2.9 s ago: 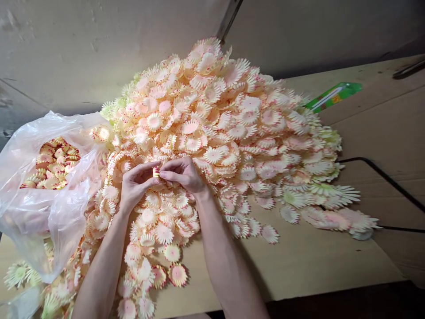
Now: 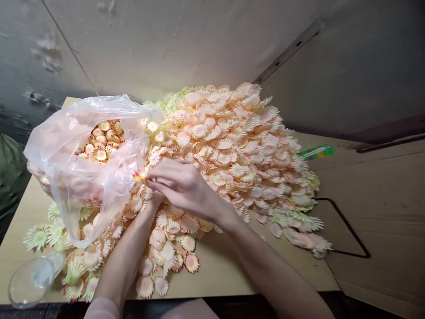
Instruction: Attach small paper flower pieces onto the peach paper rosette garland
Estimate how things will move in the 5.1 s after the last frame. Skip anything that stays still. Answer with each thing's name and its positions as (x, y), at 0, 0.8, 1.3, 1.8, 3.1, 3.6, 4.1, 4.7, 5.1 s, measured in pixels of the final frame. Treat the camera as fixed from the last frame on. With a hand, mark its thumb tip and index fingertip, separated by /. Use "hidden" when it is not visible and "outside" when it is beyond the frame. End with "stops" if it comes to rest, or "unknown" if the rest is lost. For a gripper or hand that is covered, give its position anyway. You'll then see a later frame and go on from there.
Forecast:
red-tipped yellow petal stack: hidden hidden (220, 248) (237, 243) (192, 162) (187, 160) (189, 163) (194, 156) (188, 164)
red-edged paper flower stack: (139, 176) (179, 247) (210, 245) stops
red-edged paper flower stack: (177, 261) (201, 258) (217, 255) (245, 271) (229, 258) (224, 248) stops
left hand: (192, 167)/(192, 167) (192, 166)/(192, 166) (192, 166)/(192, 166) (194, 166)/(193, 165) (189, 163)/(189, 152) (189, 164)/(184, 154) (191, 168)/(182, 148) (186, 160)/(184, 154) (181, 155)/(177, 144)
right hand: (151, 183)/(142, 184) (185, 261)/(178, 250) (223, 248)/(222, 247) (239, 240)/(239, 241) (229, 267)/(229, 257) (231, 230)/(231, 226) (190, 177)/(183, 154) (196, 161)/(185, 158) (193, 173)/(193, 164)

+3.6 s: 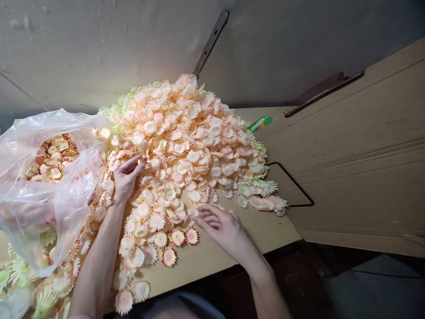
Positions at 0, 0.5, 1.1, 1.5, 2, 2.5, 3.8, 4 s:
red-tipped yellow petal stack: (142, 162) (142, 166) (146, 158) (144, 166) (134, 157) (133, 161) (147, 166) (147, 167)
left hand: (144, 166)/(140, 157) (144, 169)/(137, 151) (139, 163)/(140, 157) (133, 159)/(132, 149) (137, 161)/(132, 150) (140, 163)/(136, 155) (152, 174)/(147, 160) (153, 174)/(147, 160)
right hand: (195, 217)/(196, 213) (144, 178)/(131, 159) (147, 161)/(138, 161) (149, 173)/(148, 165) (157, 182)/(151, 182) (149, 183)/(147, 185) (155, 163)/(154, 161) (154, 164)/(154, 162)

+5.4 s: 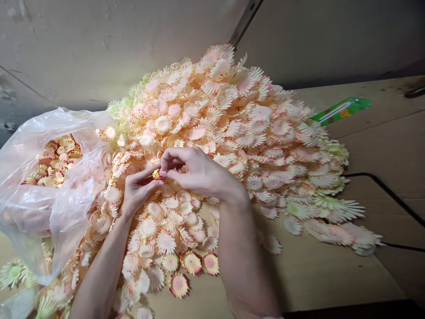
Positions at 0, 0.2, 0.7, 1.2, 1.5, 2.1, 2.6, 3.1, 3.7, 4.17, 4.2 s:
right hand: (170, 174)/(164, 173) (169, 173)/(164, 173) (171, 174)/(167, 174) (170, 167)/(174, 166) (165, 173)/(169, 171) (166, 173)/(168, 173) (171, 167)/(174, 167) (166, 173)/(171, 172) stops

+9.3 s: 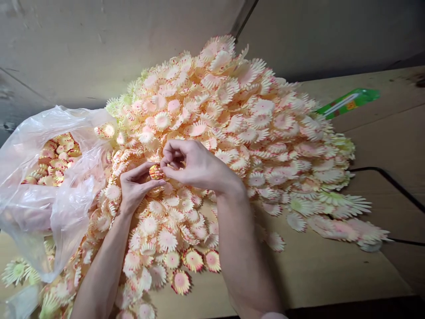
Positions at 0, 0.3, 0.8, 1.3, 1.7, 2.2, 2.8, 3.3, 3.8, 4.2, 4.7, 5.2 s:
left hand: (166, 186)/(157, 166) (164, 188)/(158, 169) (164, 188)/(155, 165) (165, 189)/(156, 165) (164, 190)/(154, 165) (165, 191)/(155, 165) (166, 191)/(157, 163) (159, 182)/(149, 164) (157, 180)/(146, 161) (161, 183)/(151, 164) (161, 185)/(151, 167) (165, 188)/(154, 166)
right hand: (167, 171)/(171, 166) (163, 173)/(172, 166) (162, 174)/(163, 172) (160, 174)/(161, 171) (157, 177)/(161, 171) (160, 175)/(163, 170) (162, 175)/(162, 169) (164, 169)/(163, 167) (157, 172)/(165, 174) (160, 174)/(167, 181) (165, 171)/(172, 180) (165, 170)/(176, 174)

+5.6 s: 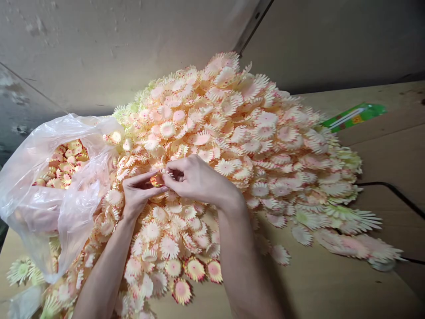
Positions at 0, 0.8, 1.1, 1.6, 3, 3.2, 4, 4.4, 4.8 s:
red-tipped yellow petal stack: (157, 181) (158, 177) (158, 178) (153, 183) (148, 173) (132, 171) (159, 171) (162, 174) (162, 174)
left hand: (167, 193)/(155, 173) (167, 193)/(154, 163) (168, 192)/(160, 170) (162, 188)/(164, 178) (149, 172)/(151, 176) (135, 168)/(140, 175) (156, 179)/(161, 163) (166, 185)/(160, 166) (165, 184)/(161, 168)
right hand: (167, 177)/(178, 186) (167, 175)/(177, 183) (166, 178)/(176, 184) (170, 187)/(178, 193) (158, 189)/(174, 193) (159, 209)/(166, 214) (166, 174)/(160, 177) (168, 174)/(165, 173) (168, 175)/(171, 173)

